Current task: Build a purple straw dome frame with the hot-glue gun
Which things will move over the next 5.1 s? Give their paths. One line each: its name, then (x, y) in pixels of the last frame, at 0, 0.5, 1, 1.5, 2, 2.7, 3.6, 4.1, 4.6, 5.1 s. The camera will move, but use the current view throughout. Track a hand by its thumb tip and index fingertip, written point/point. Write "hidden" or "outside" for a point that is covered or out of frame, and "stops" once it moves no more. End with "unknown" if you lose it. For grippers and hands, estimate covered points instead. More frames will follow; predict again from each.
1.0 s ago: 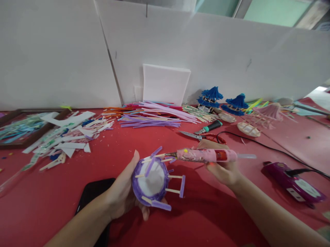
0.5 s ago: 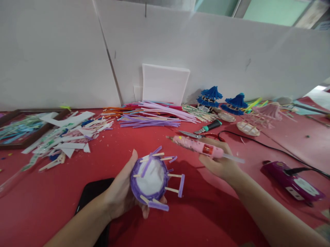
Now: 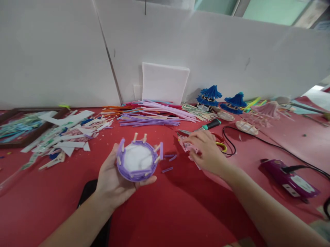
purple round frame with wooden posts: (138, 160) (143, 168) (150, 178) (152, 181) (153, 181) (153, 182) (152, 183) (151, 183) (150, 181) (150, 178)
short purple straw piece: (168, 169) (175, 160) (183, 151) (179, 159) (178, 161) (177, 162) (177, 163) (169, 159) (167, 159) (170, 171)
left hand: (122, 144)/(144, 141) (132, 145)/(154, 145) (145, 151)/(164, 163) (149, 154)/(167, 172) (149, 154)/(166, 173) (149, 153)/(167, 174) (149, 155)/(166, 172) (149, 156)/(167, 165) (147, 158)/(165, 158) (145, 161)/(160, 151)
right hand: (191, 151)/(182, 146) (177, 162)/(170, 166) (180, 157)/(181, 155) (178, 157)/(179, 160) (177, 159)/(177, 164) (177, 160)/(176, 165) (177, 160)/(175, 162) (184, 168)/(174, 161) (180, 170)/(178, 162) (175, 176)/(175, 174)

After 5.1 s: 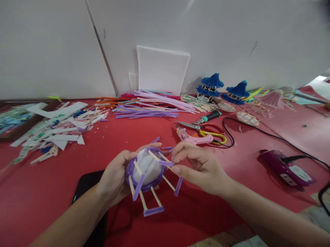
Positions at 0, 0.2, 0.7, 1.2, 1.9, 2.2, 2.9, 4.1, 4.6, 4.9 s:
purple round frame with wooden posts: (146, 171) (147, 171) (147, 171) (147, 171) (133, 150) (135, 148) (131, 151) (129, 154) (131, 155) (135, 155)
pink hot-glue gun: (190, 139) (190, 139) (190, 139) (190, 139) (190, 141) (188, 132) (200, 126) (204, 163) (199, 165) (198, 160)
short purple straw piece: (167, 164) (167, 164) (167, 164) (167, 163) (137, 123) (138, 123) (129, 126) (123, 132) (123, 130) (128, 128)
left hand: (140, 154)/(157, 143) (140, 155)/(158, 143) (141, 156)/(160, 144) (142, 154)/(158, 143) (119, 138)/(138, 137) (119, 138)/(136, 137) (115, 139)/(128, 133) (114, 140)/(130, 131) (119, 141)/(133, 132) (126, 143)/(138, 134)
right hand: (172, 169)/(172, 167) (172, 167)/(172, 168) (173, 166)/(173, 168) (172, 164)/(172, 166) (203, 143)/(192, 135) (190, 138)/(186, 128) (192, 139)/(189, 139) (188, 160)/(184, 157) (193, 165)/(187, 158) (191, 160)/(188, 154)

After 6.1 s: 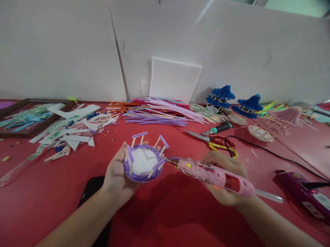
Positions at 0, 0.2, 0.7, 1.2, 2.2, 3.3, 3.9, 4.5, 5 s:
purple round frame with wooden posts: (143, 162) (143, 162) (141, 162) (141, 163) (140, 161) (164, 182) (160, 192) (164, 180) (167, 187)
pink hot-glue gun: (214, 177) (214, 177) (222, 166) (217, 159) (209, 150) (214, 170) stops
short purple straw piece: (140, 134) (139, 134) (136, 142) (137, 146) (135, 140) hidden hidden hidden hidden
left hand: (129, 148)/(148, 141) (134, 147)/(147, 139) (128, 142)/(145, 137) (129, 142)/(146, 136) (129, 142)/(147, 137) (143, 173)/(150, 167) (156, 217)/(133, 164) (156, 197)/(144, 172) (152, 193)/(152, 173)
right hand: (204, 175)/(205, 173) (206, 176)/(205, 173) (210, 168)/(203, 162) unknown

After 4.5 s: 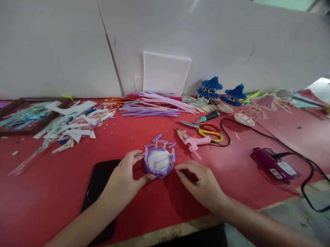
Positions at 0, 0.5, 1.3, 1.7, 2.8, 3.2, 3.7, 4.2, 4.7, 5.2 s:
purple round frame with wooden posts: (159, 161) (162, 167) (166, 169) (167, 170) stops
short purple straw piece: (169, 143) (169, 143) (166, 143) (156, 138) (151, 155) (150, 152) (151, 153) (150, 153) (154, 160) (154, 163)
left hand: (152, 174)/(142, 156) (149, 171)/(149, 157) (156, 176)/(156, 161) (154, 172)/(157, 158) (144, 160)/(147, 161) (144, 159)/(145, 165) (144, 159)/(146, 164) (145, 160)/(147, 160) (155, 173)/(153, 141) (156, 173)/(155, 143)
right hand: (180, 171)/(173, 169) (184, 175)/(176, 173) (169, 141)/(169, 143) (163, 137)/(157, 139) (157, 147)/(150, 150) (152, 142)/(153, 144) (153, 145)/(154, 148) (153, 143)/(155, 147) (156, 149)/(158, 153) (157, 154)/(158, 157)

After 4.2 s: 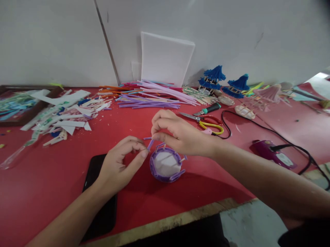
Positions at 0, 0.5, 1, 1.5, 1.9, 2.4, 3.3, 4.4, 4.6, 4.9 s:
short purple straw piece: (150, 145) (154, 153) (154, 155) (155, 155) (157, 157) (155, 154) stops
left hand: (144, 152)/(147, 153) (154, 166)/(152, 133) (155, 165)/(154, 135) (154, 163)/(156, 139) (159, 168)/(156, 141) (163, 174)/(154, 150) (157, 166)/(151, 151) (167, 173)/(159, 154) stops
right hand: (153, 135)/(156, 139) (156, 141)/(158, 145) (157, 146)/(158, 149) (163, 139)/(164, 140) (166, 160)/(172, 170) (167, 157)/(164, 158) (166, 163)/(159, 156) (163, 162)/(158, 153) stops

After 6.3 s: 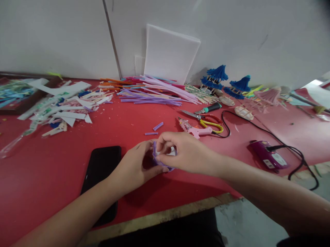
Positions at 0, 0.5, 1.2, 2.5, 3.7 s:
purple round frame with wooden posts: (165, 156) (165, 156) (165, 155) (161, 149) (153, 131)
short purple straw piece: (154, 150) (154, 150) (154, 150) (150, 142) (137, 130)
left hand: (168, 167)/(163, 149) (167, 168)/(163, 147) (167, 168)/(163, 147) (153, 163)/(151, 135) (166, 144)/(146, 116)
right hand: (161, 156)/(160, 154) (163, 156)/(162, 155) (165, 152)/(162, 154) (177, 151)/(171, 151) (180, 134)/(171, 129)

